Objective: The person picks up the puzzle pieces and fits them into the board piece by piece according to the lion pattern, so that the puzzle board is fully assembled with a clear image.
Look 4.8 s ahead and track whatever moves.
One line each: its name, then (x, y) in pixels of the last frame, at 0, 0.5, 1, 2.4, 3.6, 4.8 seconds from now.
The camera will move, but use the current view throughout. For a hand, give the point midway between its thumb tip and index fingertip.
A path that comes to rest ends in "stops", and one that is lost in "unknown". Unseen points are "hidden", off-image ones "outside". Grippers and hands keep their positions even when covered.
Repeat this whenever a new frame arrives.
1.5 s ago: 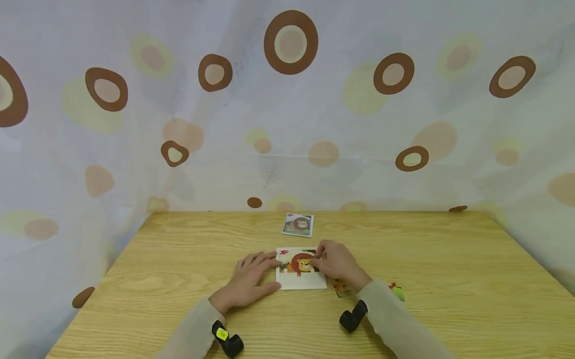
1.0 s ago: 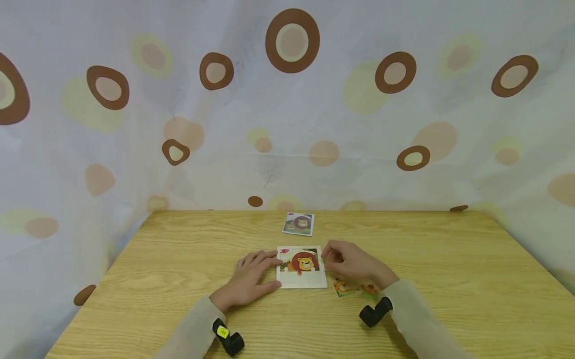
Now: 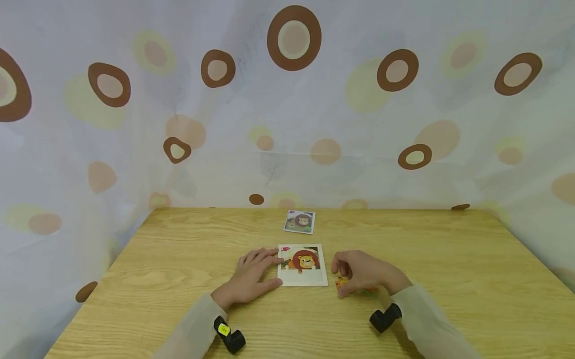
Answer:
orange and green lion cub puzzle piece: (342, 283) (343, 286) (329, 274) (289, 274) stops
right hand: (342, 280) (342, 275) (325, 264) (290, 264) (293, 270) (300, 268)

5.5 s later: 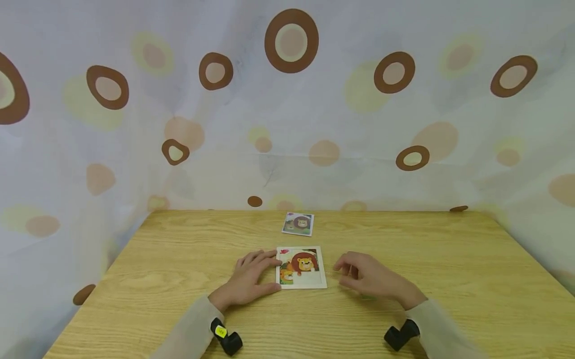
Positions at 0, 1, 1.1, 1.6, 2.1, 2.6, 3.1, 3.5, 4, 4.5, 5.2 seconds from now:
orange and green lion body puzzle piece: hidden (363, 290) (361, 289) (341, 282) (312, 278) (299, 277) stops
right hand: (341, 272) (367, 287) (364, 283) (341, 273) (311, 266) (300, 269) (299, 271) stops

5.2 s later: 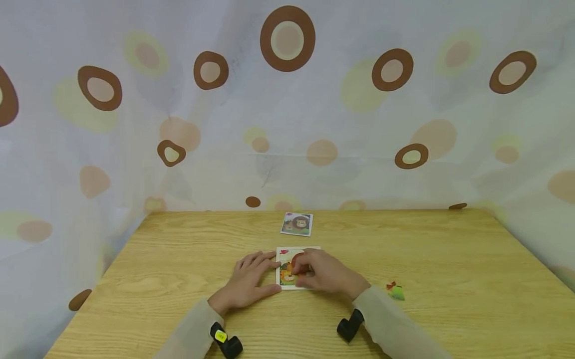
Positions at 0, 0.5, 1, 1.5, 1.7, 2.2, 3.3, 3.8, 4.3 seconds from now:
green and red-brown corner puzzle piece: (395, 290) (395, 290) (395, 290) (396, 291) (396, 291) (397, 292) (374, 272) (349, 273) (325, 276)
right hand: (299, 276) (301, 276) (307, 276) (345, 272) (360, 270) (387, 276) (366, 273) (346, 269) (326, 266)

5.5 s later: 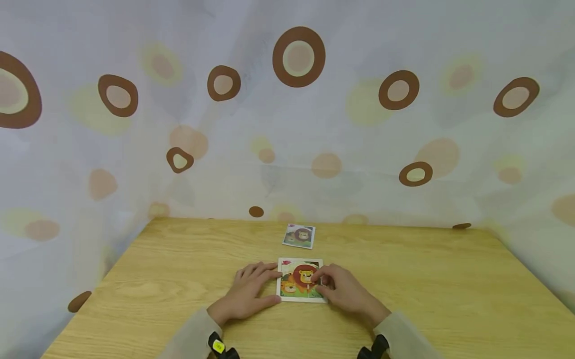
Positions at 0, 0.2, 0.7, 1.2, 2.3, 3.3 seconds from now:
right hand: (318, 281) (318, 280) (317, 283) (318, 283) (314, 287) (315, 293)

